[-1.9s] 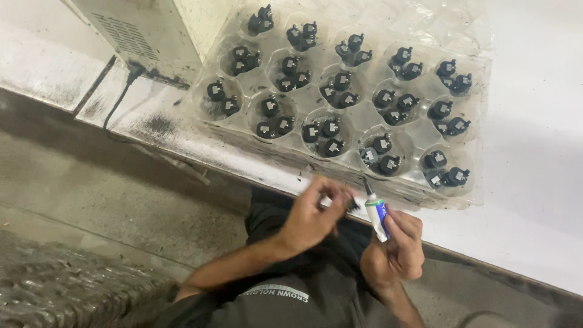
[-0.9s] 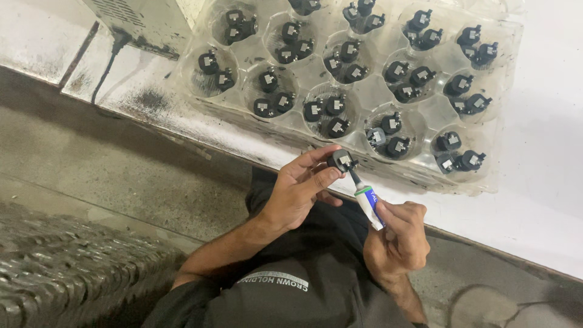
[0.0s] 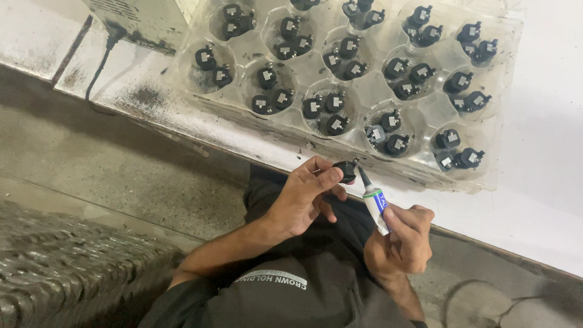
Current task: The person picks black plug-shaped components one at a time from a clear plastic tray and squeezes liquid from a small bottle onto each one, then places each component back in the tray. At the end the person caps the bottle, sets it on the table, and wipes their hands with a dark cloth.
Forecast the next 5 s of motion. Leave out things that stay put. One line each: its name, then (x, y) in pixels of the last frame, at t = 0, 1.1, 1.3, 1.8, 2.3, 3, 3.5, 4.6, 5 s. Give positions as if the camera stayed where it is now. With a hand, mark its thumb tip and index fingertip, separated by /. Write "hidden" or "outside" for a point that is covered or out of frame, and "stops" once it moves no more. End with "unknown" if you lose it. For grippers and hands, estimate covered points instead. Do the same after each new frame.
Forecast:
small white and blue glue bottle: (375, 206) (382, 195) (396, 191) (416, 186) (425, 187) (396, 190) (387, 196) (347, 192) (348, 197)
black plug-shaped component: (345, 171) (291, 141) (193, 77) (188, 78) stops
black plug-shaped component: (232, 12) (232, 12) (232, 12) (232, 12) outside (372, 227) (324, 150) (315, 151) (315, 152)
left hand: (335, 172)/(336, 171) (286, 141)/(288, 135) (211, 83)/(198, 68) (218, 5)/(215, 8) outside (359, 239)/(371, 211) (315, 165)/(320, 140) (304, 167)/(312, 138) (306, 167)/(314, 140)
right hand: (383, 211)/(388, 211) (387, 202)/(397, 194) (404, 209)/(412, 199) (422, 195)/(429, 192) (431, 197)/(442, 192) (392, 201)/(408, 205) (387, 202)/(398, 206) (352, 200)/(356, 202) (355, 205)/(357, 209)

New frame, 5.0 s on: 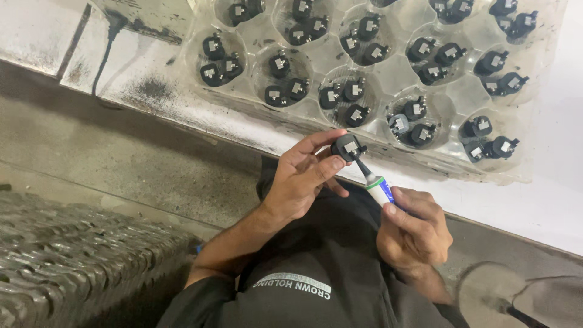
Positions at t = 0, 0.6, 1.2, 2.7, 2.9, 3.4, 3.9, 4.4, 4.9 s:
small white and blue glue bottle: (380, 191) (389, 201) (390, 198) (420, 187) (436, 188) (460, 193) (444, 202) (409, 206) (405, 202)
black plug-shaped component: (347, 147) (351, 161) (359, 168) hidden outside stops
black plug-shaped component: (238, 13) hidden hidden hidden hidden (247, 21) (424, 229) (381, 163) (379, 162)
left hand: (336, 162)/(343, 133) (341, 168)/(341, 161) (347, 175)/(344, 169) unknown
right hand: (387, 199)/(391, 204) (397, 209)/(396, 218) (396, 207)/(400, 213) (421, 195)/(432, 198) (436, 196)/(448, 198) (458, 203)/(478, 195) (443, 214)/(457, 225) (416, 214)/(420, 220) (410, 213)/(416, 218)

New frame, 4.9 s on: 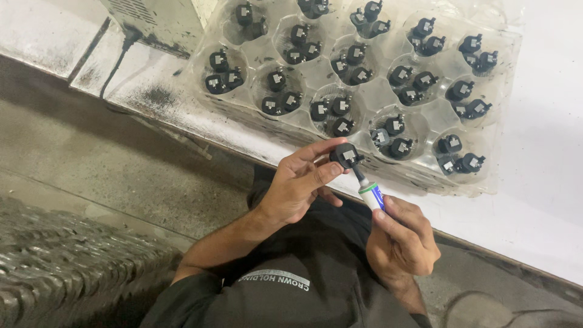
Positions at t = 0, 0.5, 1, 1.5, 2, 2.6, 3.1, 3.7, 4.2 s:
small white and blue glue bottle: (372, 197) (371, 201) (377, 199) (378, 200) (389, 194) (438, 188) (431, 185) (450, 182) (442, 192)
black plug-shaped component: (345, 155) (345, 157) (349, 169) (350, 172) (325, 144) hidden hidden hidden hidden
black plug-shaped component: (255, 29) (255, 29) (255, 29) (255, 29) (255, 29) (255, 29) (255, 29) (258, 25) (282, 29)
left hand: (333, 168)/(343, 141) (333, 170)/(343, 144) (336, 172)/(339, 170) (338, 174)/(341, 172) (315, 146)/(316, 139) (241, 37)/(229, 25) (239, 43)/(222, 35) (254, 36)/(255, 19) (280, 47)/(268, 24)
right hand: (377, 208)/(379, 210) (376, 212)/(379, 214) (384, 209)/(385, 213) (383, 209)/(385, 212) (392, 206)/(398, 205) (438, 197)/(454, 192) (432, 197)/(444, 184) (453, 194)/(458, 179) (443, 203)/(459, 190)

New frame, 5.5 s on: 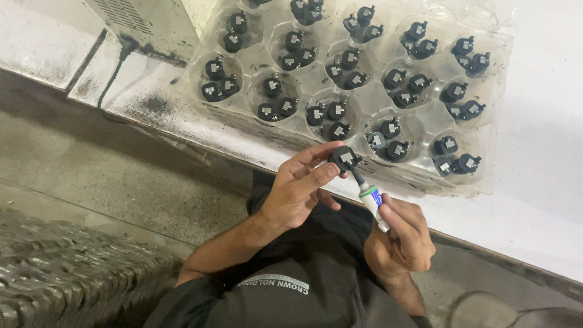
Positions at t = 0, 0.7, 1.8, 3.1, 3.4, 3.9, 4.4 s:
small white and blue glue bottle: (373, 202) (378, 203) (367, 198) (423, 175) (427, 180) (421, 180) (402, 193)
black plug-shaped component: (343, 158) (347, 173) (333, 163) (240, 28) stops
left hand: (330, 169)/(341, 145) (332, 175)/(334, 173) (317, 155)/(322, 167) outside outside (353, 162)/(363, 131) (380, 216)/(391, 205)
right hand: (379, 207)/(386, 204) (383, 207)/(391, 207) (376, 206)/(383, 202) (427, 188)/(435, 185) (431, 190)/(434, 190) (425, 192)/(435, 192) (401, 200)/(405, 212)

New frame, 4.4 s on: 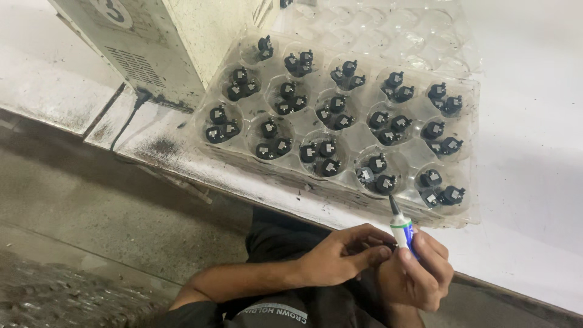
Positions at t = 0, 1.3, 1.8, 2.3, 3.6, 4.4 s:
small white and blue glue bottle: (403, 232) (363, 221) (361, 226) (369, 226) (414, 226) (447, 230)
black plug-shaped component: hidden (333, 182) (333, 186) (339, 200) (258, 58) hidden
left hand: (383, 256)/(393, 244) (332, 201)/(332, 172) (330, 201)/(332, 176) (334, 206)/(336, 200) (273, 67)/(264, 56) (271, 54)/(272, 47)
right hand: (402, 239)/(407, 252) (370, 229)/(370, 233) (367, 236)/(371, 239) (375, 234)/(378, 241) (419, 233)/(425, 225) (446, 234)/(458, 225)

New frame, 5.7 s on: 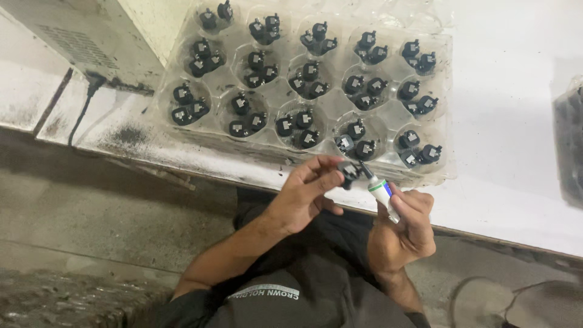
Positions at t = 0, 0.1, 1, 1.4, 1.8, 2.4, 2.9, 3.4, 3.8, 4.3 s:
small white and blue glue bottle: (383, 195) (374, 198) (363, 198) (364, 202) (364, 198) (361, 199) (361, 203) (391, 191) (405, 191) (444, 183)
black plug-shaped component: (349, 172) (335, 159) (333, 159) (334, 170) (333, 173) (332, 174) (329, 174) (247, 52) hidden hidden
left hand: (338, 179)/(345, 164) (324, 168)/(333, 152) (321, 170)/(329, 148) (320, 172)/(330, 161) (321, 173)/(324, 174) (318, 172)/(322, 177) (314, 170)/(319, 180) (256, 61)/(248, 48) (220, 28)/(223, 19) outside
right hand: (378, 200)/(391, 197) (373, 203)/(384, 197) (364, 203)/(373, 202) (364, 204)/(374, 205) (368, 204)/(372, 203) (367, 206)/(370, 206) (363, 209)/(369, 208) (391, 199)/(400, 192) (411, 199)/(418, 194) (451, 192)/(462, 181)

